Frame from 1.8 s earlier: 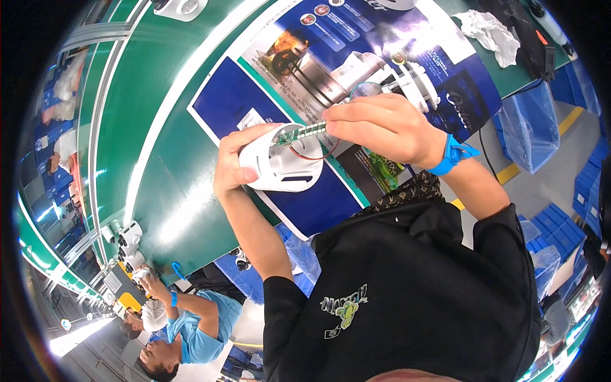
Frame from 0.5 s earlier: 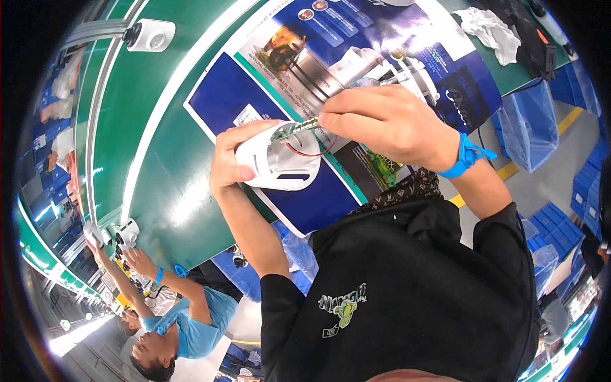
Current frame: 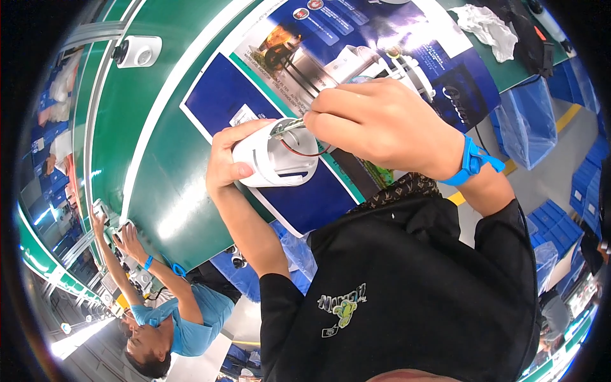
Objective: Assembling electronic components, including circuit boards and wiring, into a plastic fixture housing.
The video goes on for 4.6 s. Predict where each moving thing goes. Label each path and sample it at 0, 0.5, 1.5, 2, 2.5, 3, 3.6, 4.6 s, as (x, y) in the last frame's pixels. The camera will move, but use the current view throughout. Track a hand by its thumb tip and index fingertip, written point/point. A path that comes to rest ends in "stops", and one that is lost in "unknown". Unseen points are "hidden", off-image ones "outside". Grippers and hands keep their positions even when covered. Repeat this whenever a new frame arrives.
white cylindrical housing: (274, 155) (279, 151) (280, 136) (277, 149) (272, 146) (275, 152) (281, 151) (283, 140)
narrow green circuit board: hidden hidden hidden (337, 113) (335, 134) (334, 115) (345, 134) (353, 131)
left hand: (250, 174)/(271, 124) (252, 161)/(273, 118) (249, 127)/(276, 107) (251, 138)/(278, 120) (265, 166)/(269, 116) (269, 184)/(272, 123) (278, 181)/(277, 121) (291, 177)/(274, 115)
right hand: (332, 136)/(336, 127) (308, 119)/(301, 105) (324, 113)/(320, 95) (357, 132)/(343, 114) (352, 139)/(339, 129) (370, 129)/(356, 108) (368, 139)/(365, 129) (369, 132)/(356, 116)

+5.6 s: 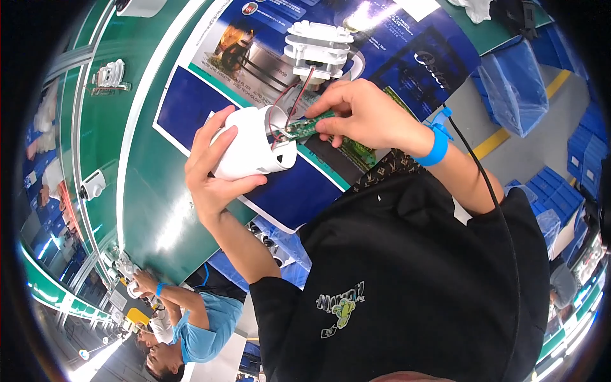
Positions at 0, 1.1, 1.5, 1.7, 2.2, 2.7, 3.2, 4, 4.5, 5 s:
white cylindrical housing: (252, 143) (270, 118) (272, 128) (273, 126) (274, 112) (251, 116) (239, 120) (246, 136) (258, 121) (286, 79)
white ribbed motor base: (318, 50) (318, 50) (318, 50) (318, 50) (318, 50) (311, 61) (294, 104) (291, 122) (297, 109) (292, 55)
narrow green circuit board: (307, 126) (296, 125) (295, 128) (296, 128) (300, 114) (283, 117) hidden hidden hidden hidden
left hand: (270, 177)/(240, 123) (281, 156)/(246, 94) (283, 165)/(251, 105) (287, 165)/(254, 105) (288, 152)/(255, 90) (265, 151)/(237, 96) (256, 152)/(237, 98) (245, 150)/(248, 101) (252, 122)/(261, 89) (261, 100)/(236, 57)
right hand: (321, 128)/(310, 119) (295, 107)/(303, 121) (305, 118)/(299, 132) (304, 119)/(301, 131) (288, 32)/(281, 10) (321, 85)/(288, 25) (318, 124)/(257, 83) (310, 131)/(242, 124) (302, 157)/(231, 88) (296, 117)/(292, 10)

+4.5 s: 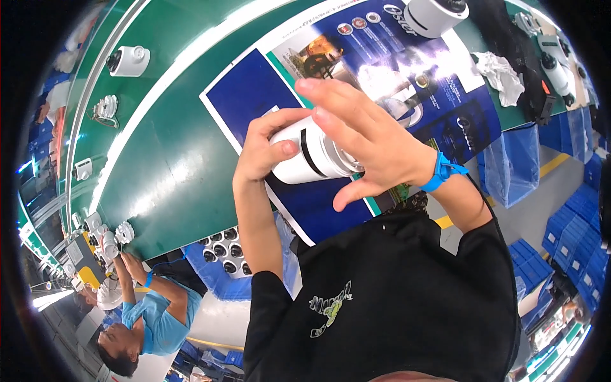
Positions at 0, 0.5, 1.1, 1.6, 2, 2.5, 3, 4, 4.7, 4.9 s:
white cylindrical housing: (305, 151) (349, 122) (345, 125) (356, 115) (363, 112) (366, 106) (246, 35) (166, 34) stops
white ribbed motor base: (344, 151) (359, 91) (319, 130) (329, 115) (346, 90) (365, 62) (243, 12) hidden hidden hidden
white cylindrical housing: hidden hidden hidden hidden hidden hidden outside outside (338, 49) (351, 76)
left hand: (297, 148)/(309, 112) (323, 135)/(301, 68) (363, 160)/(354, 102) (379, 135)/(362, 86) (363, 140)/(381, 61) (395, 115)/(352, 40) (265, 28)/(233, 7) outside (328, 70)/(293, 46) outside
right hand: (338, 205)/(307, 112) (339, 158)/(377, 47) (322, 147)/(361, 78) (325, 142)/(377, 70) (332, 141)/(379, 63) (389, 140)/(362, 59) (387, 127)/(405, 83) (381, 132)/(397, 91) (409, 115)/(418, 65) (378, 101)/(398, 52)

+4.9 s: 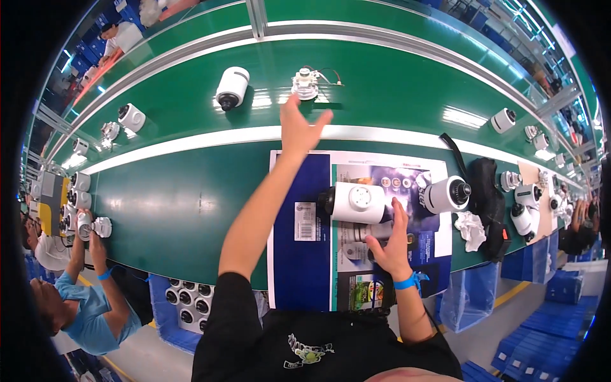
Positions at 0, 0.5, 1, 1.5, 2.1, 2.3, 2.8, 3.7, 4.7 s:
white cylindrical housing: (356, 202) (356, 202) (356, 202) (356, 202) (327, 237) (327, 233) (289, 221) (289, 224) (301, 232)
white ribbed motor base: (305, 84) (291, 84) (375, 176) (364, 180) stops
narrow green circuit board: hidden hidden (397, 201) (383, 220) (357, 207) (347, 203) (323, 191) (307, 188) (335, 233)
narrow green circuit board: hidden hidden (397, 185) (375, 182) stops
left hand: (329, 116)/(297, 97) (306, 98)/(268, 82) (374, 200)/(366, 153) (357, 250)/(362, 202) (326, 258)/(325, 211) (327, 256)/(325, 209) (294, 240)/(282, 198) (284, 244)/(286, 199) (290, 251)/(304, 211)
right hand: (366, 238)/(397, 202) (360, 245)/(392, 202) (405, 240)/(417, 224) (389, 238)/(396, 230) (361, 217)/(363, 206) (359, 215)/(354, 203) (327, 208)/(330, 193) (317, 204)/(307, 185) (334, 236)/(337, 232)

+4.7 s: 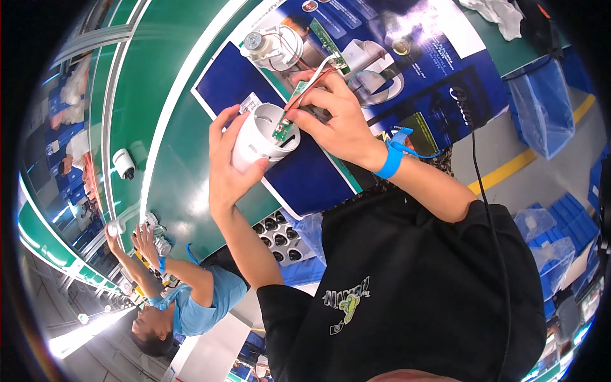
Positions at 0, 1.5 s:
narrow green circuit board: (289, 113) (265, 119)
left hand: (269, 164)/(248, 116) (257, 169)/(243, 118)

